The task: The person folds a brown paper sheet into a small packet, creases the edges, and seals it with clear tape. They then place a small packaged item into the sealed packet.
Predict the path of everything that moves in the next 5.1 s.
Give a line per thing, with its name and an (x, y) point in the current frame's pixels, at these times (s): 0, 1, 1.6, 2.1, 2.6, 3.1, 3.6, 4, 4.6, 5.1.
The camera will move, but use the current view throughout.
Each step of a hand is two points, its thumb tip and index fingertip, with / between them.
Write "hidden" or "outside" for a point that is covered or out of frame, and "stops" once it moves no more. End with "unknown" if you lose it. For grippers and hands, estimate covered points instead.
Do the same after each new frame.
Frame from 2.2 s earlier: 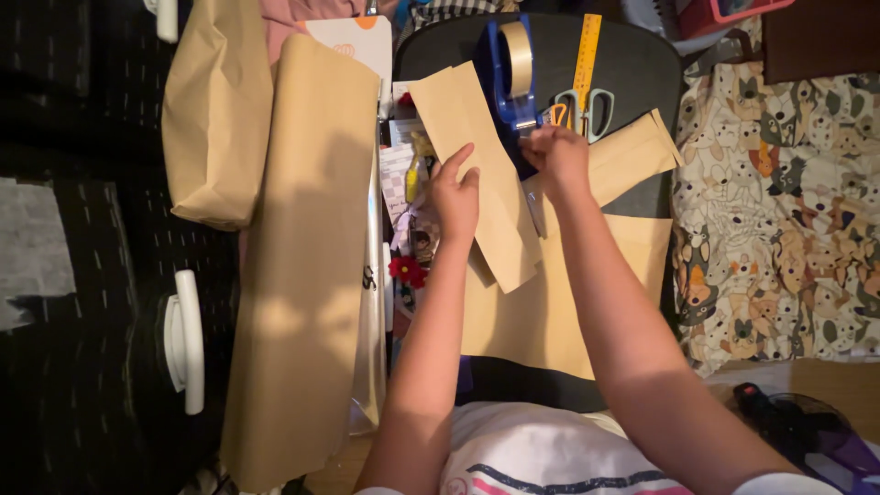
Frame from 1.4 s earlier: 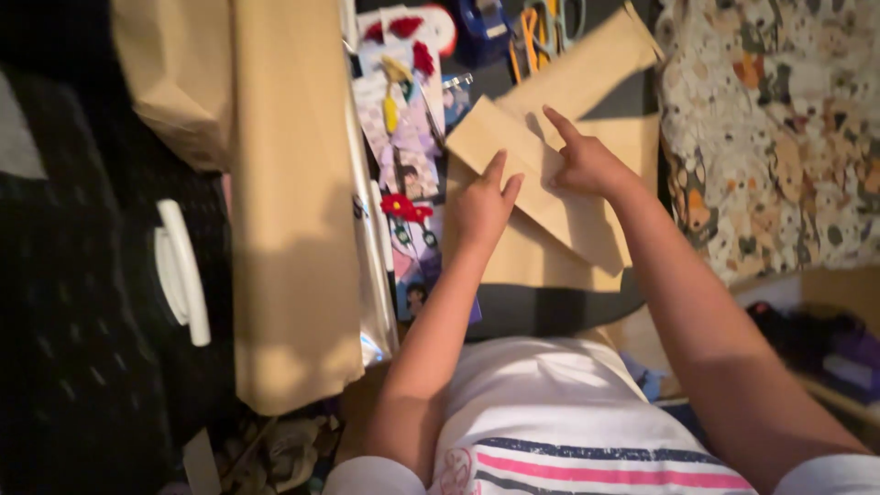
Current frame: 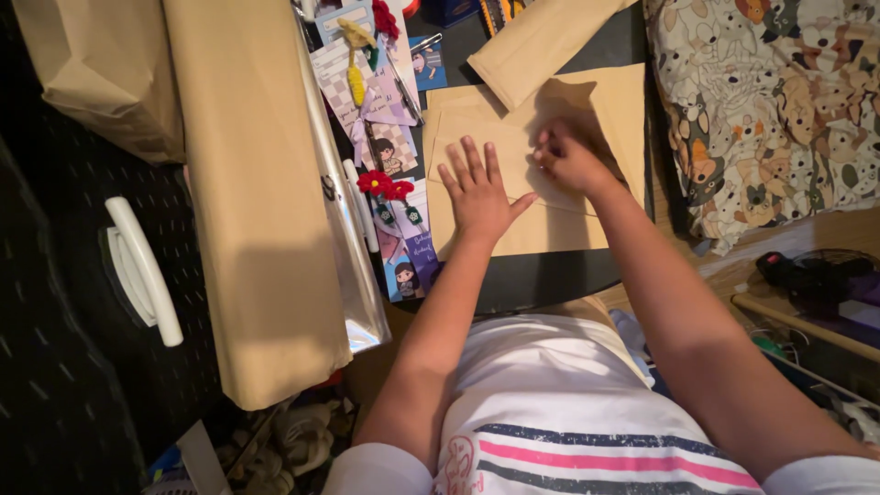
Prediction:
folded brown paper sheet: (523, 158) (535, 160) (535, 168) (532, 170) (556, 96) (539, 116) (533, 107) (534, 104) (597, 77) (579, 117)
piece of clear tape: (536, 146) (534, 162) (537, 168) (528, 166) (542, 104) (529, 121) (527, 114) hidden hidden hidden
left hand: (533, 195)/(488, 144) (535, 199)/(516, 149) (535, 206)/(531, 157) (473, 164)/(486, 116) (518, 169)/(507, 146) (507, 213)/(513, 206) (513, 212)/(516, 209) (520, 212)/(519, 196) (607, 138)/(581, 138) (536, 187)/(523, 153)
right hand: (538, 155)/(545, 144) (548, 161)/(567, 158) (545, 176)/(561, 165) (553, 176)/(556, 147) (562, 178)/(554, 156) (545, 223)/(542, 196) (551, 213)/(546, 203) (549, 211)/(543, 197) (563, 180)/(583, 133) (593, 136)/(623, 117)

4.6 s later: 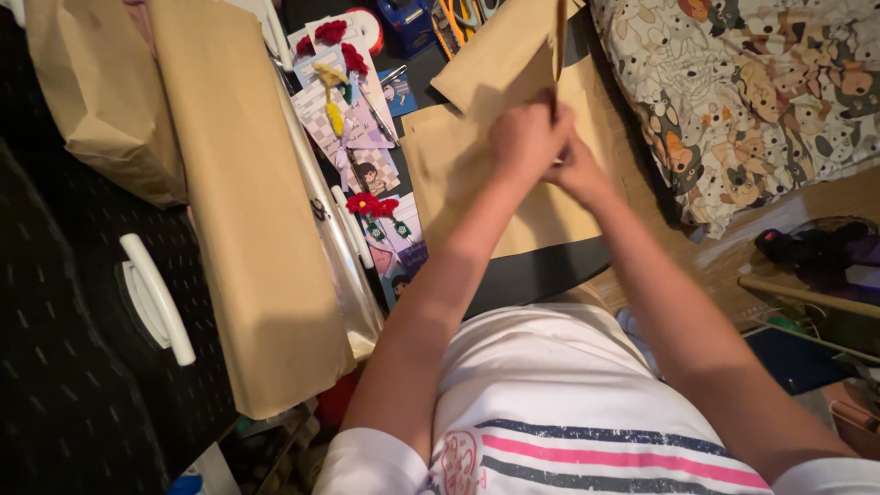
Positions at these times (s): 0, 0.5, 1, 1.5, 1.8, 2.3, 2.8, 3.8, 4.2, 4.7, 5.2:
folded brown paper sheet: (555, 62) (547, 103) (527, 107) (557, 142) (559, 143) (557, 148) (555, 142) stops
left hand: (574, 117)/(551, 121) (517, 175)/(501, 146) (512, 181)/(486, 152) (504, 194)/(521, 161) (533, 190)/(534, 156) (540, 170)/(575, 144) (547, 154)/(567, 127) (559, 127)/(559, 127) (546, 140)/(559, 134) (543, 142)/(568, 113) (547, 184)/(546, 116)
right hand: (542, 165)/(554, 117) (563, 118)/(588, 96) (537, 223)/(534, 188) (570, 167)/(583, 148) (573, 161)/(575, 143) (585, 147)/(595, 140) (579, 143)/(577, 129) (565, 155)/(568, 131) (562, 156)/(566, 130) stops

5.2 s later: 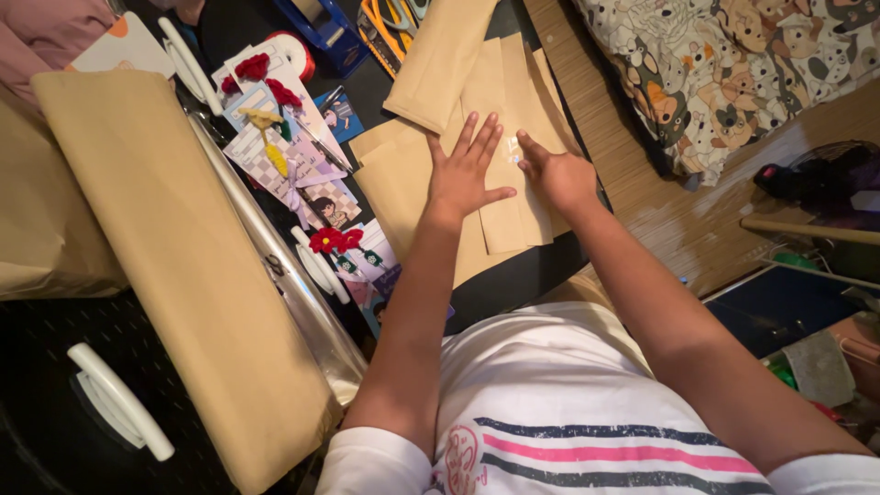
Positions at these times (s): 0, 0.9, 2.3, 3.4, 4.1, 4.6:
left hand: (513, 194)/(498, 126) (514, 212)/(497, 123) (513, 183)/(500, 111) (514, 226)/(503, 204) (505, 215)/(505, 160) (511, 217)/(498, 154)
right hand: (520, 167)/(519, 137) (504, 153)/(527, 141) (515, 128)/(533, 123) (526, 206)/(541, 190) (513, 205)/(525, 210) (516, 203)/(530, 209)

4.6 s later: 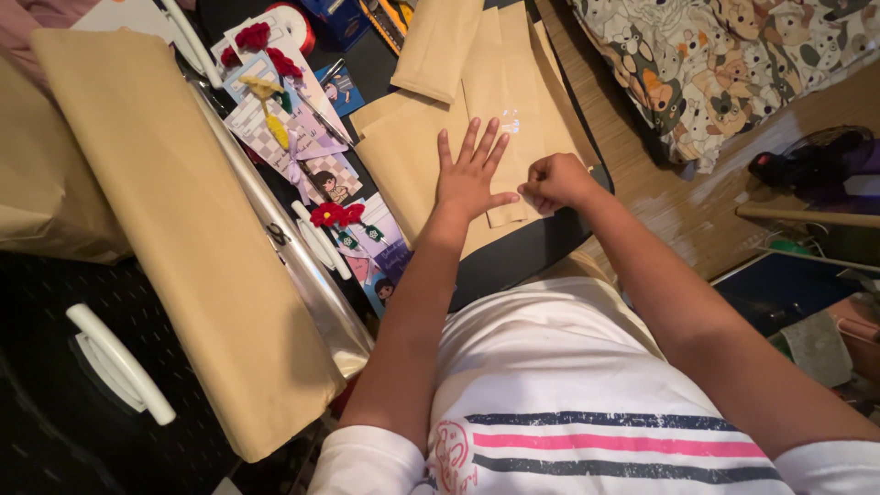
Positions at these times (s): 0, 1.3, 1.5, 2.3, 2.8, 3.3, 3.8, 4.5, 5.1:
sealed brown paper packet: (439, 39) (439, 39) (439, 39) (439, 39) (439, 39) (439, 39) (439, 39) outside outside
blue tape dispenser: (335, 16) (335, 16) (335, 16) (335, 16) (335, 16) outside outside outside outside
left hand: (515, 200)/(504, 137) (512, 179)/(509, 128) (515, 179)/(512, 125) (506, 189)/(499, 126) (486, 103)/(471, 80) (419, 73)/(424, 71) (353, 26)/(359, 19) (444, 92)/(440, 80) (508, 169)/(505, 105)
right hand: (521, 187)/(535, 193) (518, 146)/(529, 147) (518, 144)/(529, 144) (520, 130)/(521, 122) outside outside (373, 4)/outside (464, 26)/(469, 8) (519, 138)/(543, 78)

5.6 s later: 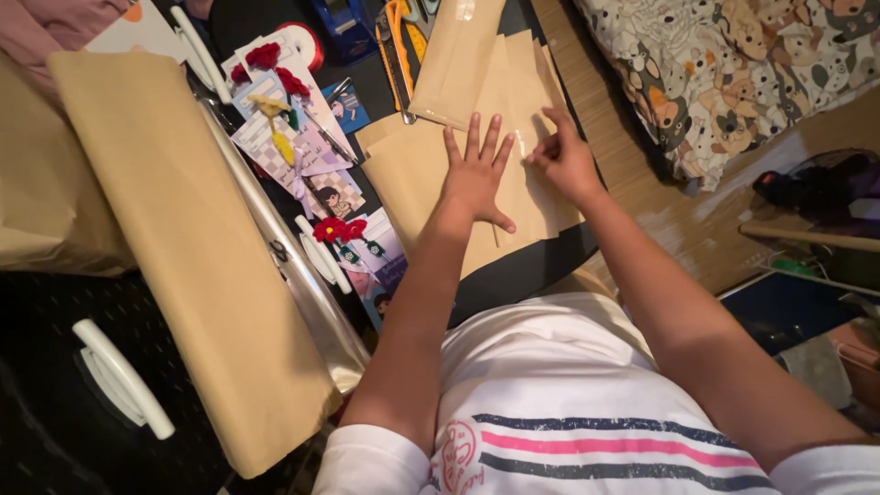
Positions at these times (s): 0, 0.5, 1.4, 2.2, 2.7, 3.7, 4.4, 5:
folded brown paper sheet: (523, 140) (526, 135) (528, 140) (522, 145) (500, 144) (505, 105) (532, 115) (537, 116)
left hand: (506, 232)/(509, 135) (510, 230)/(515, 131) (526, 202)/(511, 124) (515, 206)/(524, 125) (489, 158)/(469, 130) (467, 172)/(470, 164) (481, 176)/(493, 159) (494, 193)/(496, 161)
right hand: (531, 159)/(548, 115) (530, 138)/(531, 136) (528, 133)/(535, 138) (517, 172)/(544, 153) (521, 159)/(536, 151) (514, 217)/(501, 187) (527, 161)/(516, 136) (518, 135)/(512, 125)

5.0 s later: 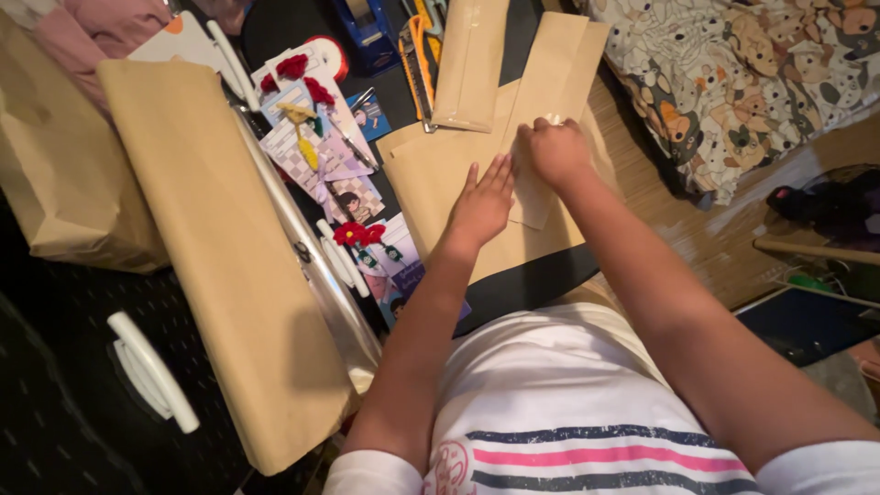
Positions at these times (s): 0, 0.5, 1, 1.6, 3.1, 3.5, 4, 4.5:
folded brown paper sheet: (553, 121) (546, 126) (539, 118) (533, 105) (527, 107) stops
left hand: (509, 199)/(511, 167) (479, 233)/(487, 207) (496, 212)/(497, 210) (500, 203)/(508, 191) (489, 198)/(497, 197) (504, 206)/(501, 193) (530, 228)/(527, 194) (515, 212)/(525, 187)
right hand: (533, 140)/(528, 131) (531, 229)/(536, 144) (528, 218)/(527, 199) (551, 202)/(548, 178) (530, 200)/(537, 197) (525, 196)/(532, 190) (544, 194)/(555, 191) (570, 178)/(575, 173)

